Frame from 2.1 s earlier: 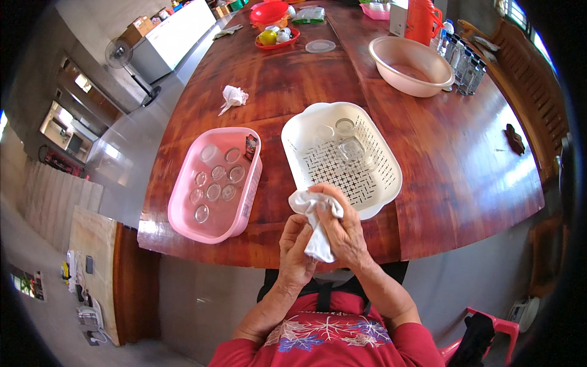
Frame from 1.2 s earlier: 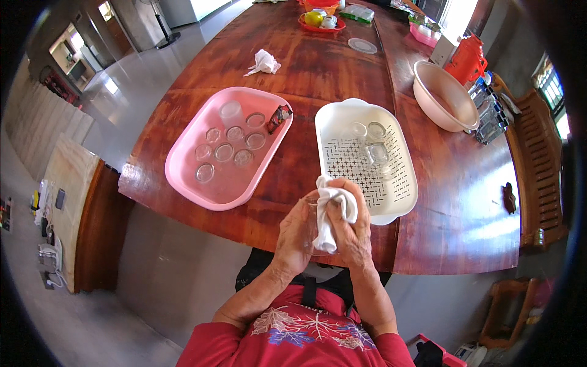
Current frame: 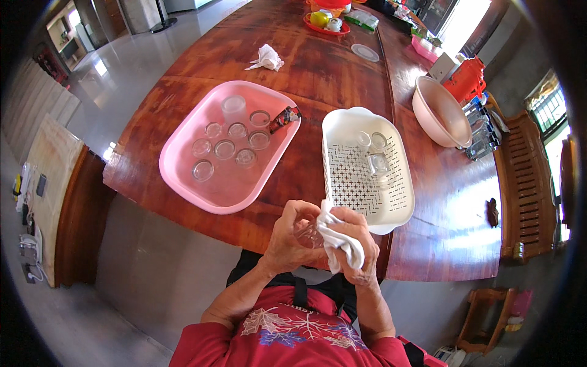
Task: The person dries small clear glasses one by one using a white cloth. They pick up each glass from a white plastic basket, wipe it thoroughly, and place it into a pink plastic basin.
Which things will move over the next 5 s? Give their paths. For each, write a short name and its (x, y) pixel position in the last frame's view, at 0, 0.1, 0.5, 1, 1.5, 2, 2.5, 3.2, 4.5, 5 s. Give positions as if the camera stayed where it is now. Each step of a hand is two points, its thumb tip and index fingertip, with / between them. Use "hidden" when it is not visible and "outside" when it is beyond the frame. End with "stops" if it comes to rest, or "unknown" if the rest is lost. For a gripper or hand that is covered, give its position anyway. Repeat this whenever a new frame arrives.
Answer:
white cloth: (339, 239) (348, 242) (329, 241) (334, 216) (330, 249) (340, 233) (335, 243) (321, 263) (337, 265) (327, 287)
small clear drinking glass: (309, 233) (315, 236) (305, 224) (319, 233) (312, 222) (309, 224) (302, 217) (316, 231) (318, 249) (316, 250)
left hand: (332, 252)/(317, 213) (333, 253)/(323, 218) (302, 208)/(304, 199) (316, 225)/(325, 214) (289, 202)/(319, 206) (320, 217)/(313, 202) (305, 218)/(297, 196) (319, 244)/(311, 206) (319, 259)/(309, 217) (314, 262)/(306, 214)
right hand: (327, 245)/(333, 225) (337, 245)/(341, 224) (328, 238)/(328, 219) (332, 211)/(332, 199) (320, 247)/(336, 224) (324, 229)/(337, 215) (325, 241)/(335, 226) (308, 264)/(313, 236) (330, 280)/(316, 250) (314, 287)/(314, 254)

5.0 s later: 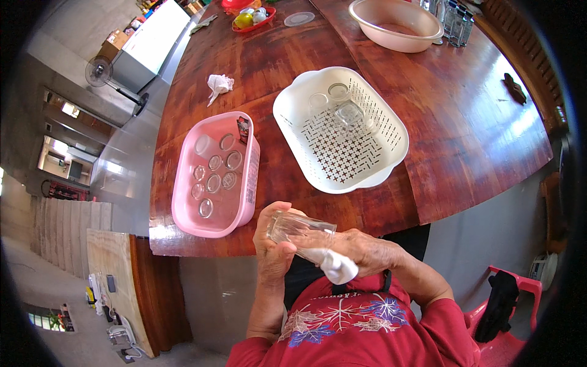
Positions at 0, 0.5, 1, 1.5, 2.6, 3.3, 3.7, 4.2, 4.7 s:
white cloth: (334, 264) (340, 246) (312, 236) (307, 232) (323, 225) (316, 239) (321, 262) (332, 234) (337, 230)
small clear drinking glass: (302, 234) (301, 229) (290, 215) (281, 211) (279, 214) (284, 208) (281, 214) (212, 205) (228, 206)
left hand: (295, 248)/(283, 204) (294, 243)/(278, 201) (302, 228)/(284, 196) (290, 221)/(277, 197) (249, 207)/(273, 187) (254, 208)/(276, 187) (273, 213)/(259, 190) (224, 205)/(201, 193) (238, 210)/(224, 198)
right hand: (326, 268)/(300, 238) (329, 259)/(303, 236) (315, 239)/(307, 204) (311, 238)/(296, 211) (326, 234)/(322, 209) (316, 240)/(308, 214) (316, 260)/(304, 245) (333, 235)/(332, 227) (339, 232)/(336, 224)

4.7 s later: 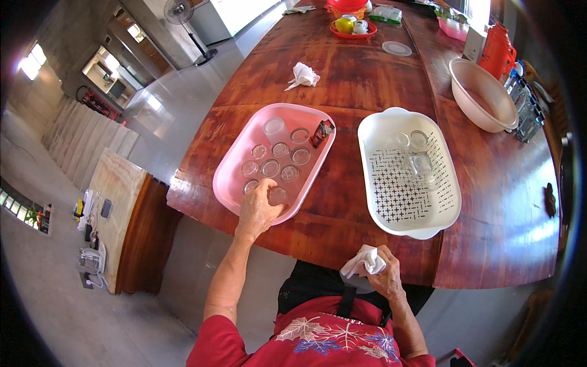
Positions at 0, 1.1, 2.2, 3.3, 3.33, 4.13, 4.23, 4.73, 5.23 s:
white cloth: (364, 261) (358, 264) (411, 257) (350, 240) (349, 239) (359, 235) (356, 232) (371, 211) (363, 218)
clear plastic cup: (400, 144) (400, 144) (360, 206) (364, 209) (364, 209) (359, 208) (366, 208) (349, 228) (355, 238)
left hand: (284, 204)/(274, 186) (389, 158)/(382, 128) (322, 179)/(356, 170) (343, 202)/(360, 196) (345, 202)/(361, 196) (332, 196)/(362, 198) (333, 201)/(363, 193) (335, 203)/(354, 190) (361, 228)/(369, 201)
right hand: (365, 264)/(367, 256) (360, 267)/(363, 251) (404, 259)/(413, 237) (340, 263)/(341, 235) (340, 262)/(341, 235) (361, 254)/(362, 222) (360, 251)/(356, 219) (372, 232)/(370, 202) (376, 216)/(365, 205)

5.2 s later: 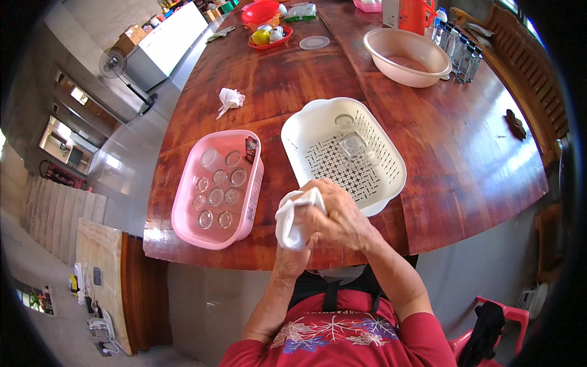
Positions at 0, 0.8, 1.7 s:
white cloth: (295, 217) (304, 205) (300, 227)
clear plastic cup: (295, 237) (304, 239) (290, 205)
left hand: (298, 226)/(304, 198) (281, 216)/(302, 197) (263, 206)/(290, 197)
right hand: (305, 211)/(294, 204) (314, 211)/(300, 192) (318, 245)/(310, 226)

